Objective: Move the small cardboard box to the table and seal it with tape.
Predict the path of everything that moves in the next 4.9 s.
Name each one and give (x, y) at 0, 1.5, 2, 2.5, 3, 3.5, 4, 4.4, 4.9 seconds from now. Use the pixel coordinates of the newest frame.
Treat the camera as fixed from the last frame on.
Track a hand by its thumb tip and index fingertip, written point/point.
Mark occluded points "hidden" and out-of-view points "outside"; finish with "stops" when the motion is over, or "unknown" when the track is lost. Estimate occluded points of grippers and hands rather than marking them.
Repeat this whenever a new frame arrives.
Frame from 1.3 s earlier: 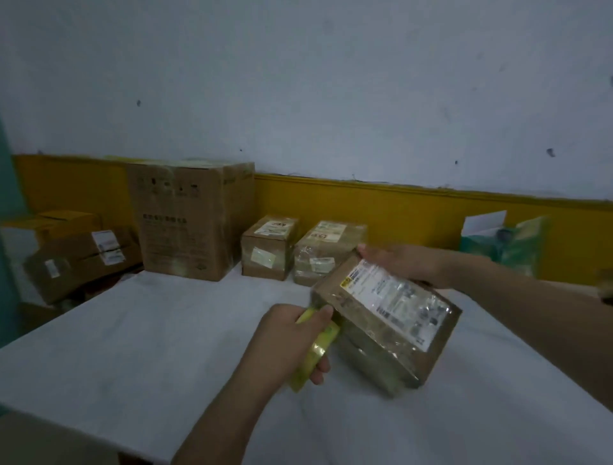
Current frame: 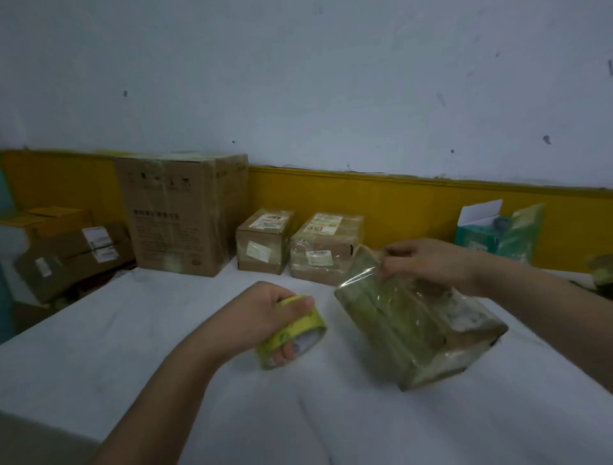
small brown cardboard box with shipping label: (417, 321) (390, 319) (385, 324) (379, 308) (363, 295) (347, 306) (361, 286) (369, 285) (369, 285)
yellow roll of packing tape: (290, 336) (292, 336) (305, 322) (309, 286) (292, 290) (288, 308) (327, 321) (334, 317) (334, 317)
yellow-handled scissors: hidden hidden hidden (412, 324) (412, 324) (412, 324) (412, 324) (426, 328) (441, 342)
left hand: (319, 298)/(309, 327) (323, 291)/(291, 315) (327, 277)/(306, 300) (302, 260)/(305, 290) (313, 245)/(287, 270) (302, 271)/(296, 294) (336, 282)/(335, 290) (341, 281)/(341, 289) (343, 280)/(343, 288)
right hand: (368, 270)/(368, 267) (384, 275)/(372, 275) (374, 282)/(357, 263) (341, 281)/(343, 253) (374, 256)/(359, 264) (304, 288)/(316, 256) (359, 274)/(351, 248) (414, 334)/(412, 314) (452, 358)/(435, 355)

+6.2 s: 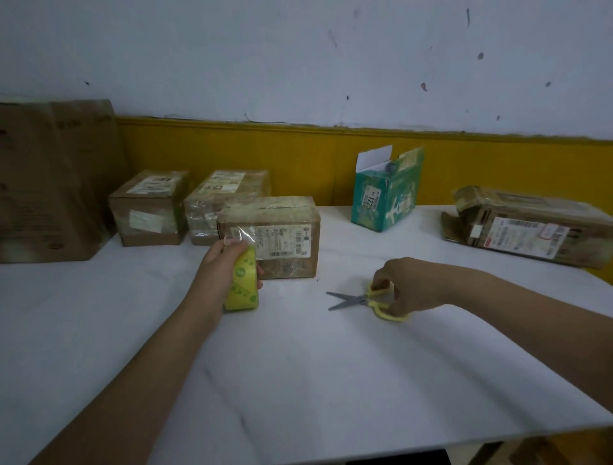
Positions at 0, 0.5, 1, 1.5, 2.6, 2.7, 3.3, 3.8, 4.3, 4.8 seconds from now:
yellow roll of packing tape: (242, 278) (243, 278) (248, 285) (249, 286) (243, 287) (244, 287) (237, 287) (225, 287) (191, 327) outside
yellow-handled scissors: (367, 300) (255, 189) (217, 170) (282, 224) (312, 287) stops
left hand: (247, 240)/(247, 243) (251, 242)/(249, 244) (252, 244)/(254, 250) (251, 243)/(253, 249) (250, 245)/(252, 248) (247, 245)/(253, 247) (230, 248)/(241, 250) (218, 241)/(230, 243) (166, 261)/(151, 248) outside/(78, 411)
right hand: (383, 310)/(378, 293) (242, 199)/(257, 203) (205, 173)/(218, 186) (277, 229)/(323, 255) (323, 299)/(327, 278) (324, 295)/(328, 280) (244, 231)/(225, 205) (221, 241)/(227, 236) (186, 258)/(190, 266) (125, 429)/(112, 454)

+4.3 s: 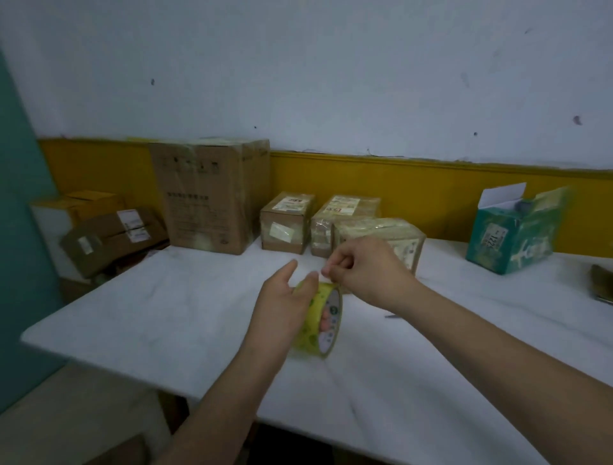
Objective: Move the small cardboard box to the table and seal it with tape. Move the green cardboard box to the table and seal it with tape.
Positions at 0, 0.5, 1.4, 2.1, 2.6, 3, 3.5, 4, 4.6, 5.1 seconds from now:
small brown cardboard box with shipping label: (381, 249) (381, 249) (381, 249) (376, 251) (383, 251) (396, 238) (424, 203) (431, 226) (420, 237) (420, 237)
yellow roll of packing tape: (321, 319) outside (263, 456) stops
green cardboard box with airplane print: (514, 233) (514, 233) (514, 233) (514, 233) (514, 233) (514, 233) (514, 233) (514, 233) (514, 225) (553, 243)
left hand: (312, 264)/(298, 253) (260, 401)/(251, 354) (270, 338)/(257, 307) (364, 244)/(362, 230) (373, 245)/(366, 228) (400, 256)/(387, 228) (447, 215)/(426, 193) (409, 218)/(408, 227) (447, 234)/(457, 217) (526, 257)/(493, 191)
right hand: (324, 264)/(326, 271) (274, 379)/(266, 392) (266, 389)/(281, 342) (393, 247)/(392, 228) (398, 243)/(413, 219) (420, 225)/(434, 202) (447, 222)/(441, 209) (437, 243)/(462, 221) (483, 217)/(499, 194) (517, 211)/(519, 218)

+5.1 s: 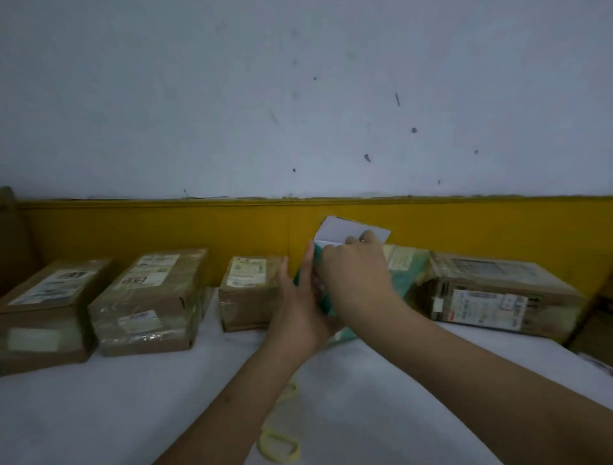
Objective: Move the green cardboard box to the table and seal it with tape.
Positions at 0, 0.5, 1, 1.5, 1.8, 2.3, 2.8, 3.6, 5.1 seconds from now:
green cardboard box with airplane print: (369, 283) (173, 379) (8, 464) (31, 436) (31, 436) (31, 436) (31, 436) (13, 449) (38, 423)
left hand: (350, 306)/(309, 238) (99, 426)/(39, 338) outside unknown
right hand: (331, 260)/(334, 268) (139, 341)/(155, 295) outside outside outside outside outside outside outside

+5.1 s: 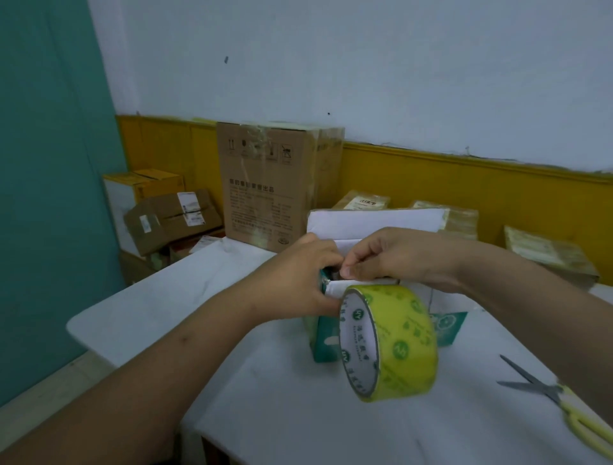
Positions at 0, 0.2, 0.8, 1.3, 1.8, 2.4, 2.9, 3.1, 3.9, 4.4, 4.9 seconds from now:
yellow roll of packing tape: (388, 341) (384, 345) (367, 347) (326, 335) (374, 362) (367, 327) (378, 339) (377, 315) (371, 308) (366, 296) (346, 338)
green cardboard box with airplane print: (388, 292) (386, 290) (384, 284) (389, 280) (383, 279) (388, 281) (388, 280) (391, 281) (393, 281) (394, 278) (391, 287)
left hand: (359, 305)/(344, 286) (347, 314)/(346, 287) (322, 284)/(322, 238) (316, 259)/(339, 269) (359, 264)/(330, 255) (337, 269)/(336, 265) (355, 271)/(337, 267) (347, 273)/(334, 269) (348, 275)/(345, 261) (332, 263)/(329, 262) (336, 260)/(329, 269)
right hand: (338, 275)/(337, 283) (343, 278)/(339, 286) (344, 268)/(340, 265) (344, 259)/(345, 260) (367, 278)/(371, 284) (358, 251)/(360, 256) (354, 266)/(355, 271) (337, 241)/(338, 245) (336, 262)/(328, 263) (371, 236)/(366, 275) (345, 317)/(340, 344)

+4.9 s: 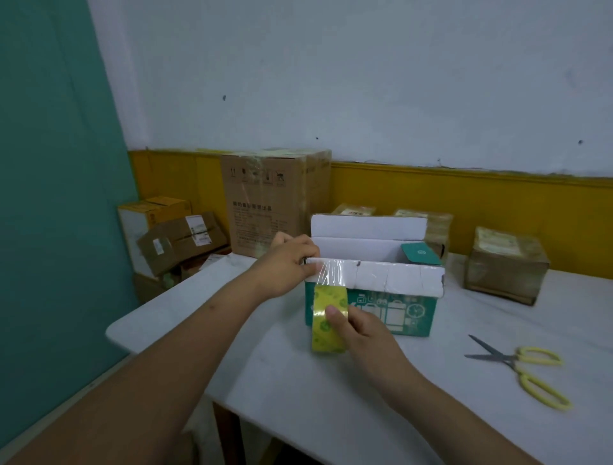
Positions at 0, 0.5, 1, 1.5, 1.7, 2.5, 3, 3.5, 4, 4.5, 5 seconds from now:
yellow roll of packing tape: (329, 318) (321, 323) (324, 322) (326, 318) (333, 321) (341, 311) (350, 285) (345, 298) (336, 300) (337, 312) (337, 312)
yellow-handled scissors: (512, 361) (512, 361) (512, 361) (512, 361) (512, 361) (512, 361) (512, 361) (512, 361) (512, 361) (516, 361) (413, 242)
green cardboard box with airplane print: (374, 283) (375, 285) (374, 282) (375, 277) (372, 274) (368, 271) (370, 271) (365, 267) stops
left hand: (324, 262)/(319, 270) (338, 272)/(329, 280) (333, 259)/(319, 272) (342, 269)/(339, 265) (337, 287)/(348, 245) (344, 273)/(347, 242) (348, 241)/(337, 253) (350, 240)/(338, 253) (342, 249)/(332, 217) (371, 246)/(380, 216) (335, 243)/(339, 217)
right hand: (328, 302)/(329, 328) (317, 317)/(317, 339) (325, 313)/(320, 326) (348, 269)/(336, 269) (350, 266)/(342, 267) (327, 293)/(327, 291) (352, 261)/(336, 280) (353, 269)/(333, 300) (357, 285)/(352, 312) (524, 379)/(532, 365) (408, 253)/(415, 245)

